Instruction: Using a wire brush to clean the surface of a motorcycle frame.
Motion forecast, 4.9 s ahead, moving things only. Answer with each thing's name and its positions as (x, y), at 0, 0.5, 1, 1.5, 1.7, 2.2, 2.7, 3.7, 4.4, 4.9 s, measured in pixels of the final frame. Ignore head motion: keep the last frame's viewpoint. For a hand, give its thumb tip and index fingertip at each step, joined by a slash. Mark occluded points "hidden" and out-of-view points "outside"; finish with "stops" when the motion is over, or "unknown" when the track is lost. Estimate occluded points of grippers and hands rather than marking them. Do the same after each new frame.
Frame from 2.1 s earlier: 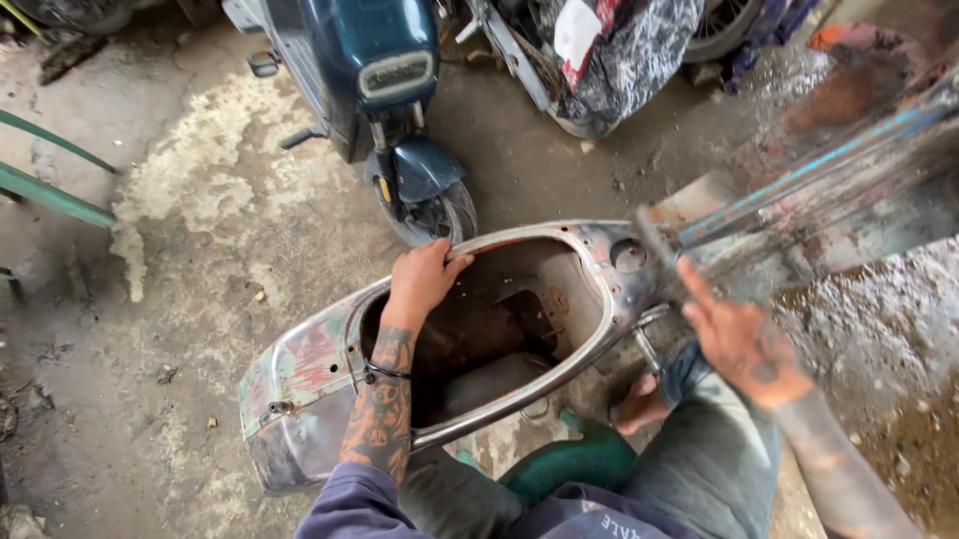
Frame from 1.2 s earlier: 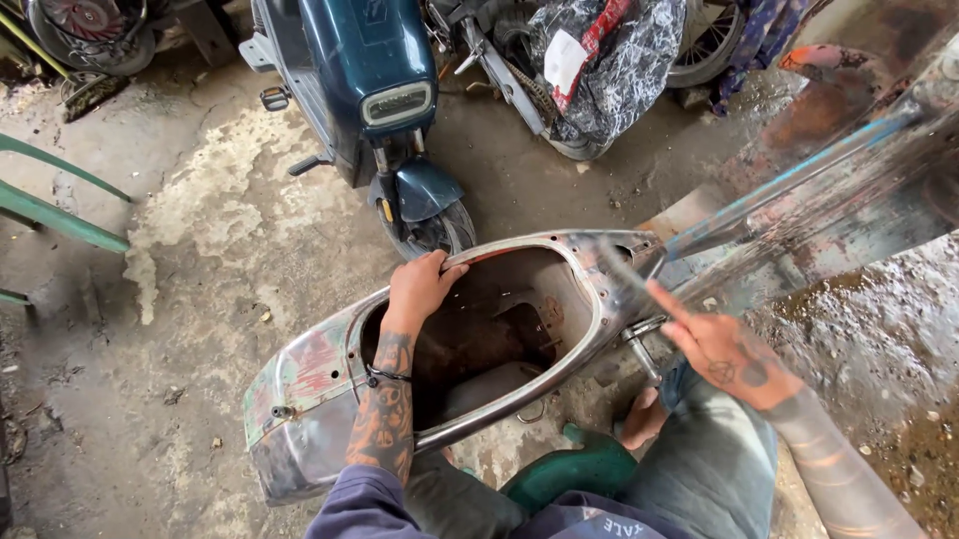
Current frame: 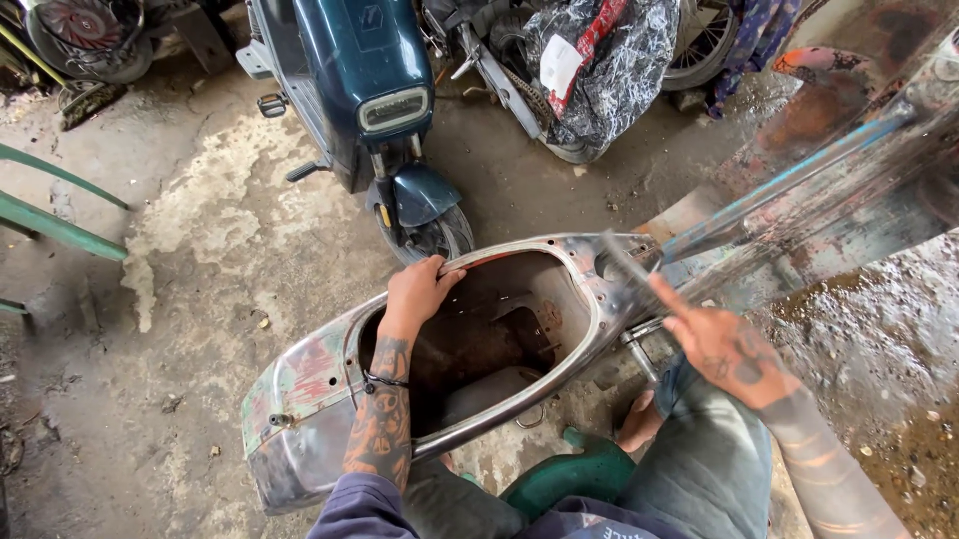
wire brush: (638, 271) (658, 262) (628, 298) (666, 277) (671, 283) (653, 309) (671, 292) (653, 272) (641, 294) (647, 302)
right hand: (672, 325)/(660, 277) (673, 321)/(659, 272) (666, 344)/(652, 289) (687, 334)/(680, 284) (694, 346)/(685, 294) (680, 359)/(676, 305) (693, 342)/(695, 290) (671, 327)/(669, 274) (670, 348)/(661, 294) (682, 354)/(676, 302)

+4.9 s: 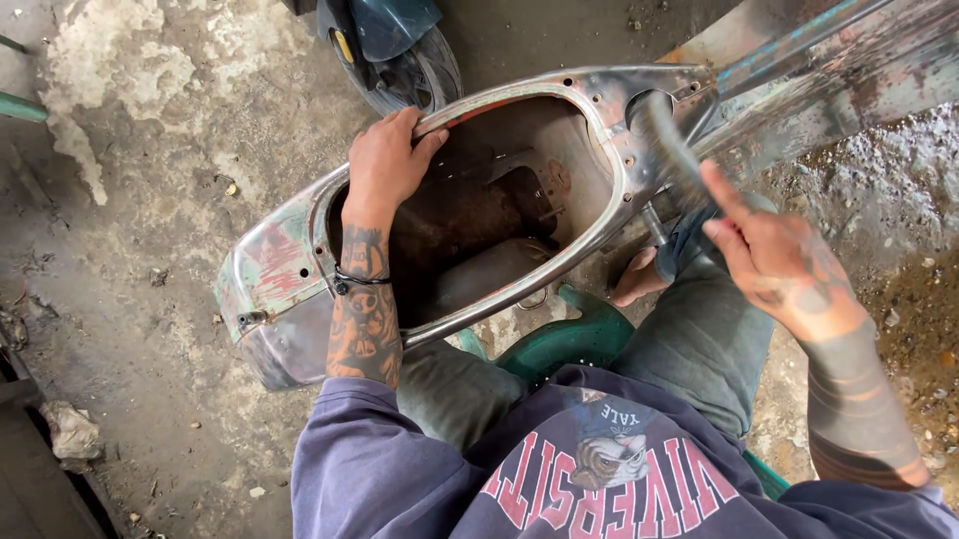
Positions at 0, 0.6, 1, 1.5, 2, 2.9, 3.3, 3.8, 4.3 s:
wire brush: (683, 156) (699, 166) (735, 149) (701, 143) (709, 123) (630, 164) (669, 118) (621, 172) (620, 169)
left hand: (442, 132)/(420, 125) (447, 141)/(425, 136) (448, 138)/(421, 135) (446, 142)/(415, 141) (432, 152)/(403, 140) (480, 122)/(430, 134) stops
right hand: (720, 218)/(722, 153) (726, 231)/(730, 167) (734, 211)/(751, 150) (719, 205)/(728, 143) (721, 190)/(725, 129) (684, 213)/(666, 157) (691, 193)/(678, 130) (664, 220)/(647, 160) (670, 245)/(677, 224)

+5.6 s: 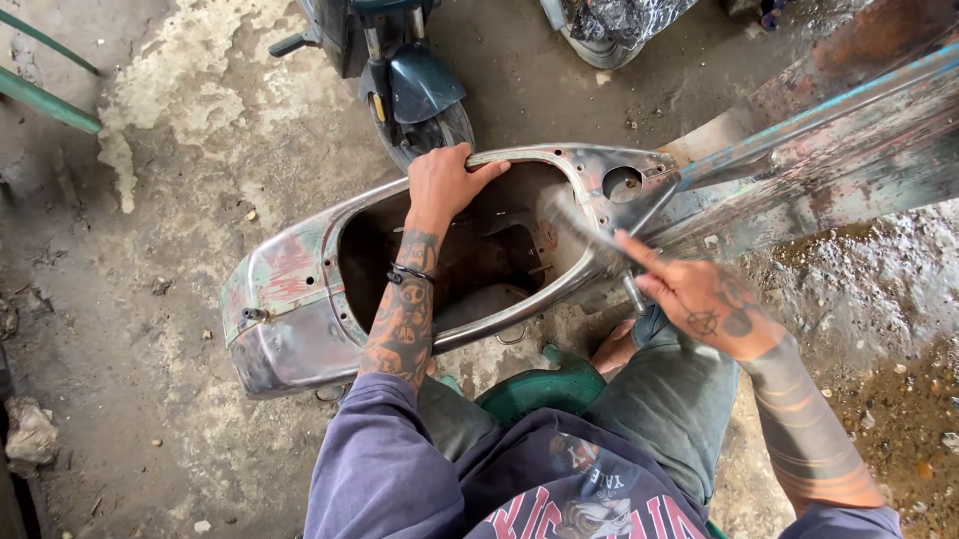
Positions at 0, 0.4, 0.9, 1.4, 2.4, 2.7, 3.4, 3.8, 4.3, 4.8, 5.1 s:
wire brush: (595, 234) (610, 227) (640, 208) (611, 243) (636, 232) (645, 228) (679, 201) (651, 230) (678, 201) (644, 228) (643, 227)
right hand: (644, 275)/(629, 222) (645, 270)/(632, 220) (664, 267)/(656, 217) (659, 290)/(650, 252) (671, 278)/(663, 227) (674, 276)/(669, 222) (686, 266)/(691, 216) (679, 281)/(681, 230) (685, 265)/(691, 214) (671, 277)/(671, 226) (669, 276)/(669, 226)

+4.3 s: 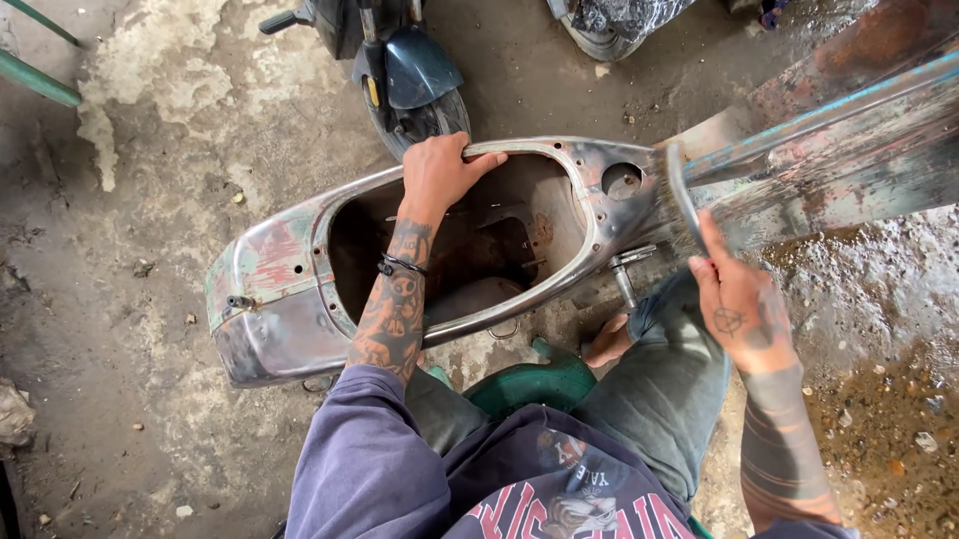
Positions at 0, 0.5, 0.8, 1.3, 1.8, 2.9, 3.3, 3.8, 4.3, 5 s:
wire brush: (685, 204) (650, 229) (649, 229) (651, 218) (687, 183) (663, 202) (658, 194) (688, 187) (661, 208) (684, 188)
right hand: (688, 269)/(697, 217) (675, 280)/(678, 229) (673, 279)/(675, 229) (676, 275)/(683, 221) (690, 255)/(692, 221) (678, 258)/(684, 206) (673, 254)/(674, 205) (697, 252)/(702, 205) (678, 260)/(684, 208) (686, 256)/(695, 209)

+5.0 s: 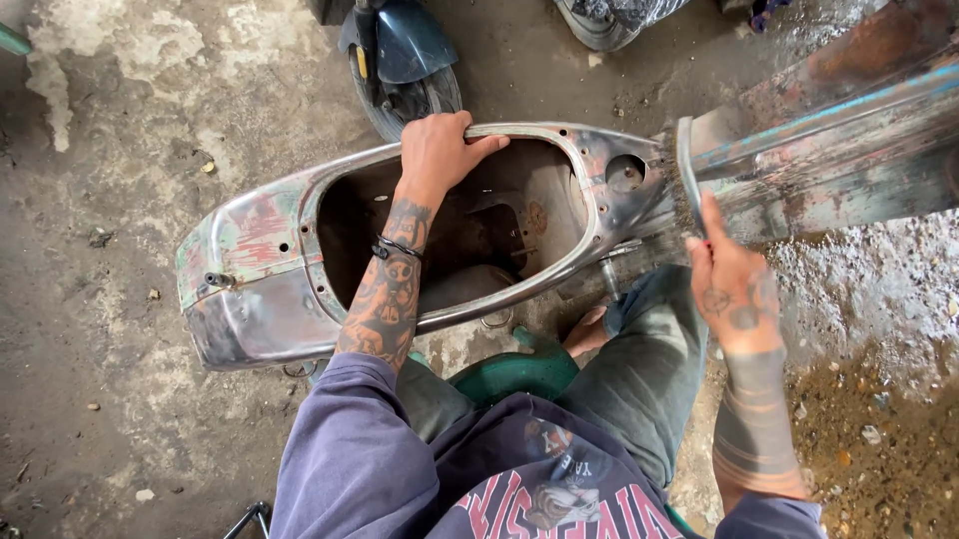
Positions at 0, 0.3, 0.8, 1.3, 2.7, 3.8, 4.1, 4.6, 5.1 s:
wire brush: (689, 181) (686, 185) (631, 219) (653, 204) (682, 191) (741, 180) (697, 201) (632, 235) (705, 188)
right hand: (687, 250)/(699, 203) (680, 252)/(697, 201) (653, 274)/(658, 220) (667, 263)/(678, 210) (678, 256)/(689, 210) (729, 233)/(752, 191) (682, 259)/(708, 214) (628, 265)/(640, 231) (700, 239)/(715, 202)

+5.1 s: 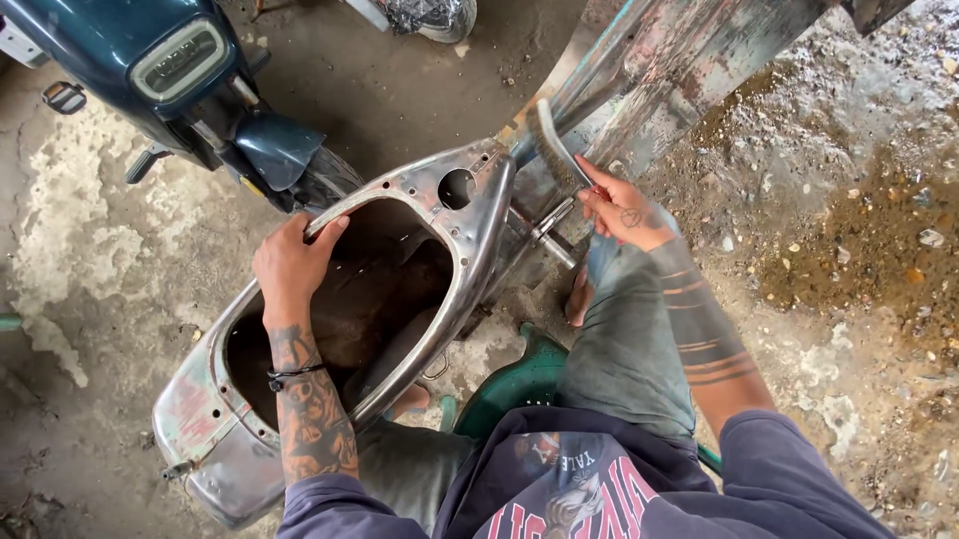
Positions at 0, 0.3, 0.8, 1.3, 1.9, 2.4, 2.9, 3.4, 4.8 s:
wire brush: (562, 151) (588, 118) (551, 159) (567, 141) (596, 113) (565, 153) (535, 192) (686, 15) (673, 23)
right hand: (584, 197)/(579, 158) (599, 174)/(601, 134) (574, 202)/(573, 161) (592, 188)/(597, 162) (603, 162)/(617, 127) (716, 20)/(712, 18) (563, 212)/(554, 177) (682, 48)/(685, 17) (676, 64)/(678, 35)

